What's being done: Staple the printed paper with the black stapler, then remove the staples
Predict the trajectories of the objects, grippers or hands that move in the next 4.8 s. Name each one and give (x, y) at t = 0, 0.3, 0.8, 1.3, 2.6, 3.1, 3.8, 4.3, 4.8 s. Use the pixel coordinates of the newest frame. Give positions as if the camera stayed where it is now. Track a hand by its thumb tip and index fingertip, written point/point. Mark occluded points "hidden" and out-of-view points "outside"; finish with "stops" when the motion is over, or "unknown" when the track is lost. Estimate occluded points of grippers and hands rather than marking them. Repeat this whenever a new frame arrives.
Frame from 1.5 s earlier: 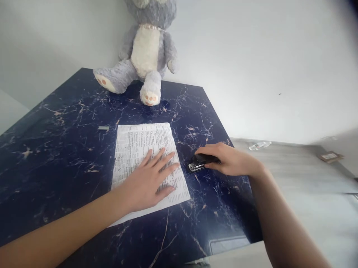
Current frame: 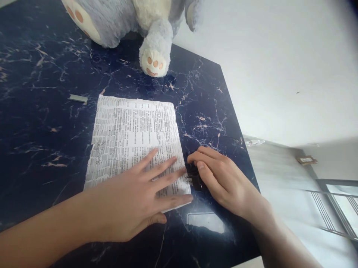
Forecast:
black stapler: (196, 177) (195, 176) (192, 176) (192, 178) (151, 144) (157, 156) (159, 154) (167, 152) (166, 153)
printed paper: (136, 155) (135, 153) (136, 153) (137, 158) (160, 195) stops
strip of staples: (78, 98) (78, 98) (78, 98) (78, 98) (76, 95) (82, 90) (71, 85) (58, 87) (58, 87)
left hand: (172, 214)/(193, 200) (167, 216)/(191, 199) (169, 213)/(192, 196) (168, 215)/(192, 197) (69, 100)/(77, 91) (77, 94)/(81, 93) (60, 86)/(62, 78) (142, 131)/(153, 125) (119, 107)/(136, 102)
right hand: (199, 162)/(190, 170) (198, 164)/(190, 171) (195, 164)/(190, 171) (189, 168)/(193, 175) (150, 148)/(150, 141) (162, 138)/(161, 143) (160, 190)/(150, 152) (179, 175)/(166, 140) (182, 192)/(162, 149)

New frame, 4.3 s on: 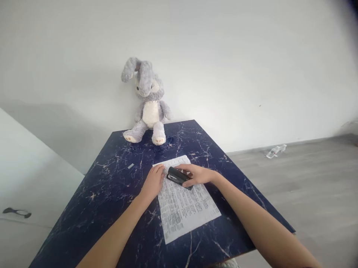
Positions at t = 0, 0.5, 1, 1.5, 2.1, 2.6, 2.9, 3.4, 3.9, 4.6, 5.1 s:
black stapler: (179, 178) (178, 178) (172, 169) (181, 165) (177, 179) (180, 177) (180, 177) (180, 177) (176, 180) (180, 173) (180, 172)
strip of staples: (130, 166) (130, 166) (130, 166) (130, 166) (130, 166) (138, 164) (143, 163) (152, 160) (160, 167) hidden hidden
left hand: (165, 173)/(169, 168) (153, 165)/(159, 160) (152, 158)/(161, 158) (145, 158)/(146, 157) (172, 173)/(173, 165) (134, 167)/(134, 160) (134, 170)/(137, 167) (154, 162)/(155, 158) (162, 165)/(165, 164) (170, 176)/(171, 172) (170, 176)/(170, 173)
right hand: (185, 184)/(175, 171) (187, 189)/(174, 175) (183, 173)/(168, 167) (182, 171)/(180, 167) (175, 178)/(170, 173) (197, 155)/(196, 155) (201, 154)/(197, 151) (184, 174)/(177, 175) (177, 189)/(178, 180) (183, 178)/(182, 174) (183, 178)/(182, 174)

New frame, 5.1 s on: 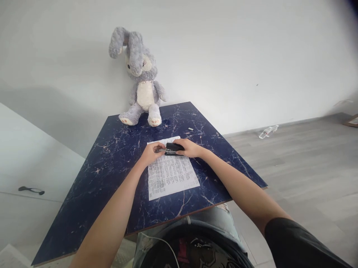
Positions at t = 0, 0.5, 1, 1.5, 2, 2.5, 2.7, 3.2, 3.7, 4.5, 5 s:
black stapler: (175, 149) (174, 149) (179, 149) (172, 150) (192, 150) (158, 160) (158, 160) (158, 160) (158, 160) (197, 128) (194, 137)
printed paper: (171, 167) (171, 167) (171, 167) (171, 167) (190, 162) (181, 163) (159, 174) (156, 175) (156, 175) (171, 167) (171, 166)
left hand: (165, 152)/(165, 149) (164, 152)/(165, 151) (168, 157)/(167, 150) (166, 155)/(163, 146) (152, 139)/(155, 141) (132, 135)/(139, 136) (122, 135)/(129, 136) (120, 138)/(122, 139) (153, 148)/(155, 149) (161, 146)/(161, 142) (159, 144)/(157, 141)
right hand: (177, 152)/(176, 149) (177, 152)/(175, 149) (179, 152)/(176, 148) (169, 154)/(168, 149) (194, 154)/(194, 151) (178, 141)/(176, 134) (153, 149)/(149, 142) (151, 150)/(146, 142) (170, 143)/(167, 138) (201, 117)/(191, 125) (187, 138)/(187, 135)

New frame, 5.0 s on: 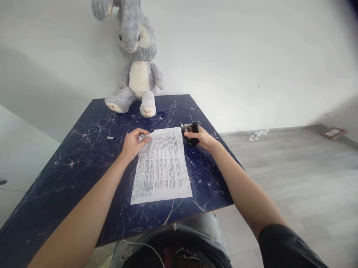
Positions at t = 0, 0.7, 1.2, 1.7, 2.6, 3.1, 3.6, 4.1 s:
printed paper: (162, 164) (169, 157) (168, 157) (166, 157) (166, 157) (165, 158) (162, 154) (163, 154)
right hand: (184, 135)/(184, 132) (183, 134)/(185, 125) (182, 135)/(183, 128) (181, 135)/(183, 129) (181, 135)/(183, 128) (187, 140)/(189, 132) (188, 146)/(190, 142) (185, 147)/(187, 136)

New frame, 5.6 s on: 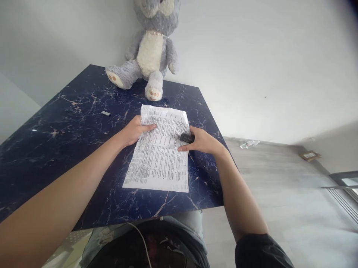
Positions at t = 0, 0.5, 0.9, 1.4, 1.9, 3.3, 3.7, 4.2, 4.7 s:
black stapler: (187, 138) (188, 141) (187, 141) (183, 143) (190, 138) (191, 131) (190, 132) (192, 127) (190, 125)
left hand: (159, 127)/(160, 120) (159, 128)/(160, 122) (158, 128)/(160, 122) (159, 128)/(160, 123) (158, 127)/(158, 121) (175, 160)/(185, 154) (174, 162)/(186, 148) (176, 160)/(185, 154) (177, 159)/(184, 153)
right hand: (179, 150)/(180, 133) (180, 152)/(183, 142) (179, 152)/(182, 142) (178, 151)/(181, 144) (182, 147)/(186, 141) (189, 120)/(189, 126) (187, 126)/(187, 127) (191, 123)/(193, 125) (190, 121)/(195, 129)

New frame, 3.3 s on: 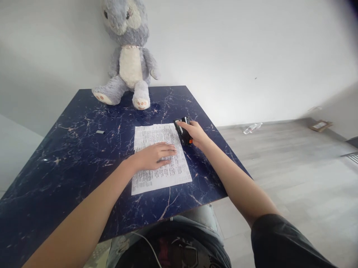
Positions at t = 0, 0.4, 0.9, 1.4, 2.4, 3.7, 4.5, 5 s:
black stapler: (184, 131) (183, 131) (183, 127) (181, 125) (163, 144) (159, 132) (156, 137) (165, 139)
strip of staples: (100, 132) (100, 132) (100, 132) (100, 132) (100, 132) (100, 132) (100, 132) (108, 130)
left hand: (171, 162)/(180, 155) (171, 164)/(180, 149) (172, 162)/(180, 154) (173, 161)/(179, 154) (135, 124)/(142, 127) (149, 130)/(151, 127) (154, 137)/(149, 129) (107, 131)/(102, 126)
right hand: (177, 121)/(180, 127) (176, 127)/(177, 128) (179, 124)/(183, 125) (178, 123)/(185, 129) (171, 148)/(160, 138) (170, 136)/(153, 133) (157, 142)/(153, 143) (188, 127)/(188, 128)

